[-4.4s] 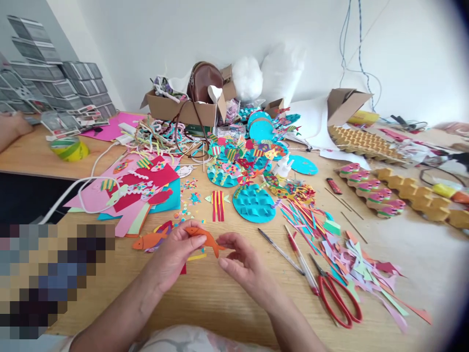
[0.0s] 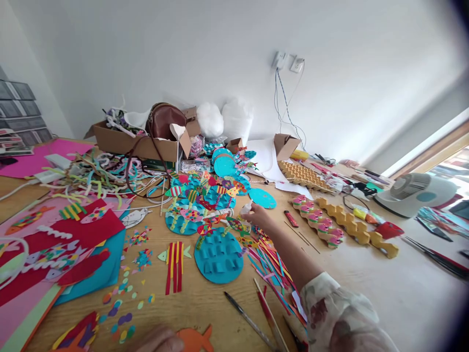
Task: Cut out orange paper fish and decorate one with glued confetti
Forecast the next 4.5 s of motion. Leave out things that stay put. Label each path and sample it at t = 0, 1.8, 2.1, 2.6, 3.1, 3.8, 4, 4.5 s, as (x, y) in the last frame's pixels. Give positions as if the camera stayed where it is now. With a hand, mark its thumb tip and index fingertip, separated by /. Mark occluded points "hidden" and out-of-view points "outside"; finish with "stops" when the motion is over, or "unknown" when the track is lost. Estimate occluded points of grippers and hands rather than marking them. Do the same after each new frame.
orange paper fish: (193, 340) (193, 340) (193, 340) (193, 340) outside outside outside (186, 350)
white glue bottle with dark label: (222, 212) (222, 212) (222, 212) (225, 212) (259, 211) outside outside (209, 338)
right hand: (241, 209)/(241, 207) (247, 219)/(247, 217) (234, 218)/(226, 210) (231, 219)/(231, 213) (260, 229)/(262, 224) outside/(213, 344) outside/(230, 332) (199, 346)/(203, 327)

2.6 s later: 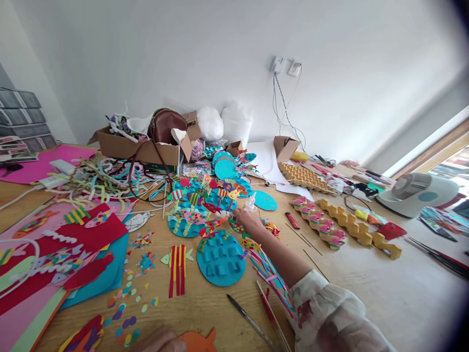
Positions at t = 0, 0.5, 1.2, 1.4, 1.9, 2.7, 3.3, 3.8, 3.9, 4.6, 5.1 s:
orange paper fish: (196, 342) outside outside outside outside (190, 346) (190, 350) (188, 351) (189, 350) (188, 351) (187, 346)
white glue bottle with dark label: (226, 214) (260, 213) outside outside (214, 339) (204, 334) (199, 336) (196, 339) (196, 339) (195, 346) (204, 347)
right hand: (233, 221)/(233, 215) (262, 231)/(264, 226) outside/(217, 345) outside/(234, 333) (203, 348)/(207, 329) (194, 342)/(201, 333) (189, 340)/(197, 334) (186, 342)/(195, 342) (186, 342)/(195, 344) (187, 348)/(197, 349) outside/(201, 343)

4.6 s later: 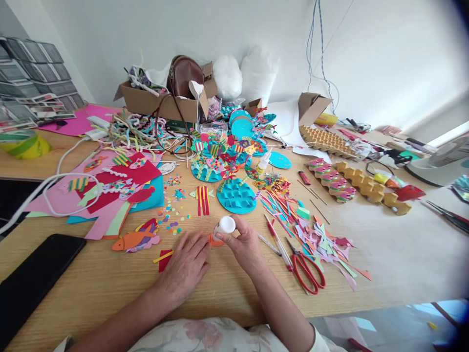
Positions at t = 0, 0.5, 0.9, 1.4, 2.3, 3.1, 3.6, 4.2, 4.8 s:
white glue bottle with dark label: (224, 228) (229, 230) (236, 233) (232, 234) (227, 234) (228, 231) (229, 227) (233, 231) (239, 233)
right hand: (217, 230)/(223, 233) (220, 233)/(226, 232) (227, 239)/(232, 231) (224, 240)/(228, 233) (218, 238)/(223, 237) (219, 236)/(223, 232) (219, 233)/(223, 228) (224, 238)/(229, 234) (228, 238)/(232, 235)

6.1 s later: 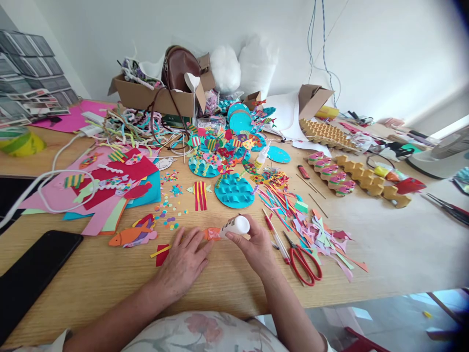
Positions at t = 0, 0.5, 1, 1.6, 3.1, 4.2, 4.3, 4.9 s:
white glue bottle with dark label: (235, 227) (230, 223) (229, 224) (228, 225) (223, 222) (233, 220) (228, 222) (229, 228)
right hand: (225, 230)/(230, 229) (220, 229)/(224, 224) (221, 229)/(225, 225) (219, 230)/(224, 226) (214, 229)/(219, 224) (222, 227)/(227, 220) (221, 227)/(225, 221) (218, 235)/(224, 229)

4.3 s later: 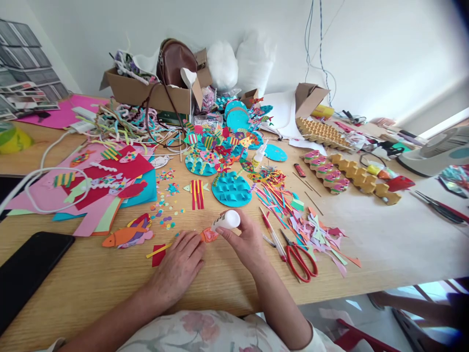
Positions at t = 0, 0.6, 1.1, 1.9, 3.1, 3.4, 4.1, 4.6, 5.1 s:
right hand: (219, 226)/(223, 220) (216, 234)/(222, 228) (218, 236)/(223, 229) (218, 236)/(223, 229) (214, 234)/(219, 226) (212, 230)/(217, 222) (214, 229)/(218, 220) (225, 229)/(230, 222) (223, 231)/(227, 224)

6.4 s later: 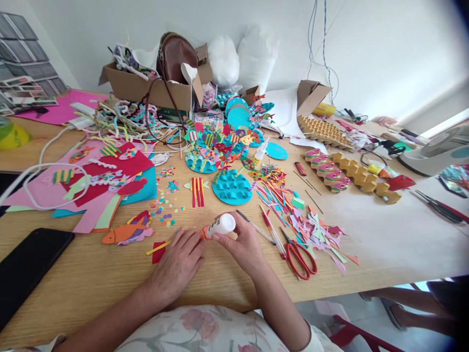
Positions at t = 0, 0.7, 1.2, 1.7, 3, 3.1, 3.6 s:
white glue bottle with dark label: (221, 225) (229, 220) (233, 218) (228, 227) (239, 219) (243, 217) (249, 215)
right hand: (212, 233)/(217, 225) (218, 229)/(223, 222) (223, 226)/(227, 218) (219, 234)/(223, 226) (229, 226)/(234, 217) (240, 221)/(243, 212) (258, 215)/(257, 214)

